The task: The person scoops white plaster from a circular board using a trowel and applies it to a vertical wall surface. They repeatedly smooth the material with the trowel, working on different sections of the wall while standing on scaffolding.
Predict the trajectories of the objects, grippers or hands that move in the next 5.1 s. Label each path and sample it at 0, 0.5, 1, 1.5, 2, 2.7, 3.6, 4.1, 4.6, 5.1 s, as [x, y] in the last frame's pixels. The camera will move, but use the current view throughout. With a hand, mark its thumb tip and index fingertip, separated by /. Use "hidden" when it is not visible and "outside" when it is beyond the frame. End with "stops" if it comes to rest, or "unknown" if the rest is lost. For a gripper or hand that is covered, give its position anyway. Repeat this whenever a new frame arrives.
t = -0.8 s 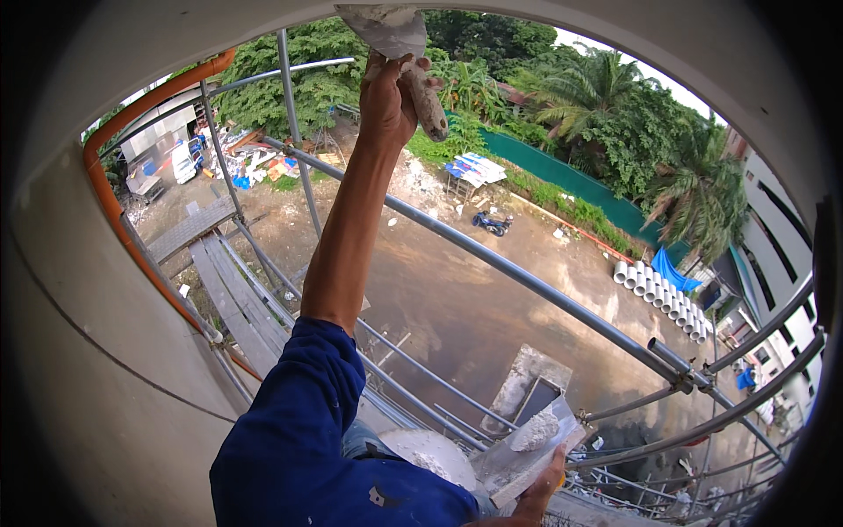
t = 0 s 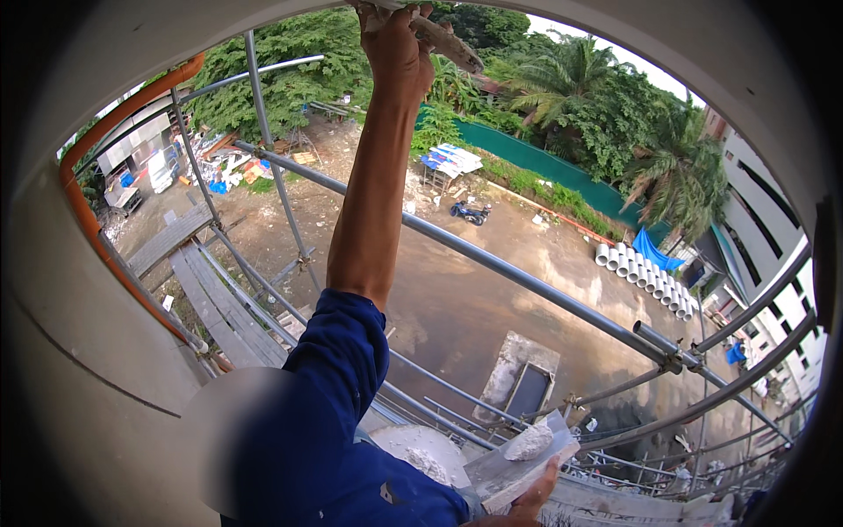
wide putty knife with plaster-covered handle: [416, 21] [635, 83] [790, 210] [542, 401] [333, 42] [764, 181] [448, 170] [398, 14] [758, 187] [572, 384]
rectangular steel plastering trowel: [523, 462] [527, 491] [536, 499] [553, 438] [555, 429] [556, 491] [585, 438] [555, 450] [564, 483] [585, 449]
left hand: [414, 9]/outside [643, 59]/[607, 17] [795, 240]/[789, 194] [517, 402]/[547, 426] [348, 41]/[327, 26] [776, 213]/[770, 176] [454, 191]/[456, 162] [402, 12]/outside [762, 168]/[739, 123] [566, 387]/[565, 393]
right hand: [557, 457]/[549, 445] [561, 494]/[553, 482] [565, 510]/[558, 498] [588, 437]/[579, 424] [587, 424]/[573, 407] [584, 498]/[579, 481] [614, 433]/[603, 417] [584, 445]/[575, 427] [595, 485]/[586, 466] [617, 470]/[612, 457]

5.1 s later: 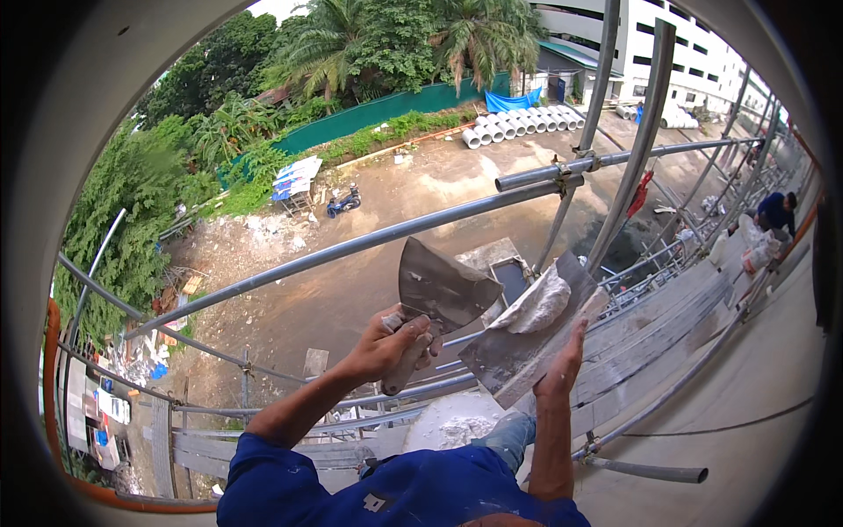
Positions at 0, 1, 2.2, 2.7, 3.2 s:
wide putty knife with plaster-covered handle: [429, 311] [332, 337] [99, 223] [101, 177] outside
rectangular steel plastering trowel: [533, 331] [447, 345] [477, 354] [484, 364] [479, 381]
left hand: [424, 319]/[433, 322] [323, 353]/[360, 346] [96, 220]/[87, 208] [90, 177]/[82, 169] outside
right hand: [582, 324]/[570, 312] [474, 304]/[458, 303] [500, 324]/[486, 322] [508, 335]/[497, 330] [514, 351]/[506, 345]

